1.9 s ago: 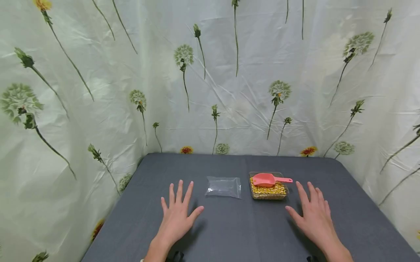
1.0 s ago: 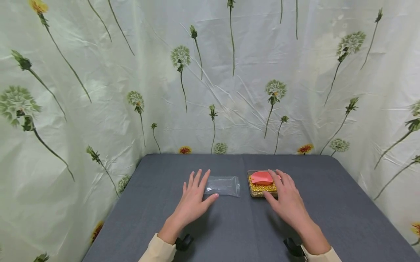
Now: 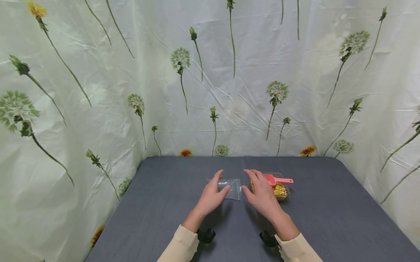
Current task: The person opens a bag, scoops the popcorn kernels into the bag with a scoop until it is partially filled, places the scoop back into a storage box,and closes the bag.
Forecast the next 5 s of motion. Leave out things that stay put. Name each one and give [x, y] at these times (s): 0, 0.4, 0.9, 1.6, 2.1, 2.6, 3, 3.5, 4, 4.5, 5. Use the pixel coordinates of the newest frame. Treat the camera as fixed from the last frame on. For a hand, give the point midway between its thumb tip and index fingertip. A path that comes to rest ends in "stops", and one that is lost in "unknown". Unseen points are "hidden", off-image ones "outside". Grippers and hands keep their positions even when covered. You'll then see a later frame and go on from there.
small clear zip bag: [226, 188] [226, 186] [226, 185] [226, 192] [226, 189] [227, 185] [228, 184] [230, 183] [233, 183] stops
left hand: [224, 178] [222, 180] [219, 183] [218, 187] [221, 184] [226, 186] [227, 188] [229, 187] stops
right hand: [241, 180] [235, 184] [233, 187] [232, 195] [232, 194] [230, 191] [230, 190] [230, 191] [228, 194] [228, 198] [228, 198]

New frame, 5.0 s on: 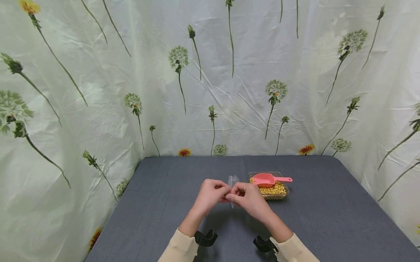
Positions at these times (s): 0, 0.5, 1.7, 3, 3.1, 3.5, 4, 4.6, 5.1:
small clear zip bag: [232, 186] [232, 186] [231, 193] [229, 194] [229, 196] [231, 194] [230, 195] [231, 192] [239, 197]
left hand: [229, 190] [228, 191] [230, 194] [227, 187] [227, 188] [228, 189] [220, 192] [217, 187] [235, 185]
right hand: [228, 198] [229, 197] [229, 199] [230, 191] [230, 191] [234, 192] [241, 193] [245, 190] [243, 190]

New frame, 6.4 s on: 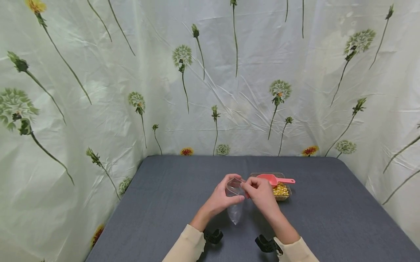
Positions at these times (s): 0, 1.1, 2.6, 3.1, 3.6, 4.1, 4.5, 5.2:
small clear zip bag: [236, 202] [230, 199] [218, 190] stops
pink plastic scoop: [270, 180] [270, 180] [271, 180] [270, 180] [269, 180] [272, 180] [278, 181] [291, 178]
left hand: [241, 188] [235, 186] [224, 181] stops
right hand: [242, 189] [241, 189] [278, 182] [278, 182] [276, 184] [280, 183] [286, 181] [297, 177]

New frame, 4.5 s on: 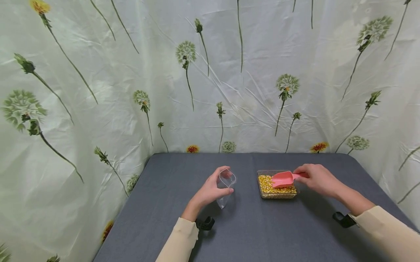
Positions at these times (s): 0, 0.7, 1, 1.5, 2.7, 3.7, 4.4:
pink plastic scoop: [285, 179] [299, 177] [301, 178] [295, 181] [281, 182] [283, 183] [288, 184]
right hand: [293, 179] [305, 175] [307, 177] [300, 180] [284, 182] [290, 184] [298, 185]

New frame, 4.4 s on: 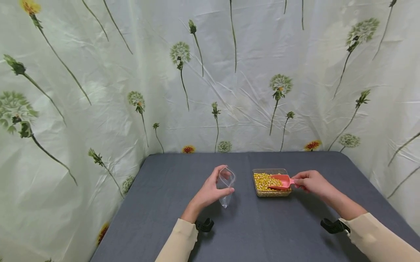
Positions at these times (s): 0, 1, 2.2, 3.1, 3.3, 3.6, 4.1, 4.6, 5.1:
small clear zip bag: [226, 187] [228, 188] [231, 189] [232, 189] [233, 190] [233, 192] [229, 197] stops
pink plastic scoop: [282, 182] [281, 181] [275, 171] [259, 170] [255, 173] [250, 179] [245, 185] [242, 187] [240, 189]
left hand: [229, 178] [231, 179] [234, 180] [236, 181] [238, 183] [241, 185] [243, 189] [241, 193] [241, 194]
right hand: [292, 183] [291, 184] [285, 171] [269, 170] [265, 172] [260, 177] [253, 182] [249, 184] [245, 187]

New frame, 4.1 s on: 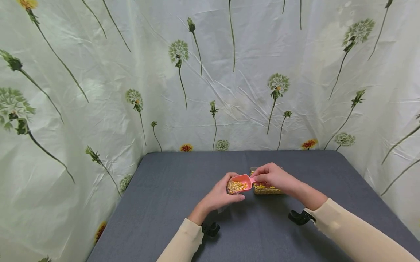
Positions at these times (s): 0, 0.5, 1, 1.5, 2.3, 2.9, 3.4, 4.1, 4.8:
pink plastic scoop: [243, 183] [240, 185] [238, 187] [237, 187] [237, 181] [238, 181] [242, 177] [258, 167] [278, 165]
right hand: [251, 180] [247, 182] [243, 185] [241, 186] [243, 180] [243, 179] [250, 175] [268, 167] [288, 164]

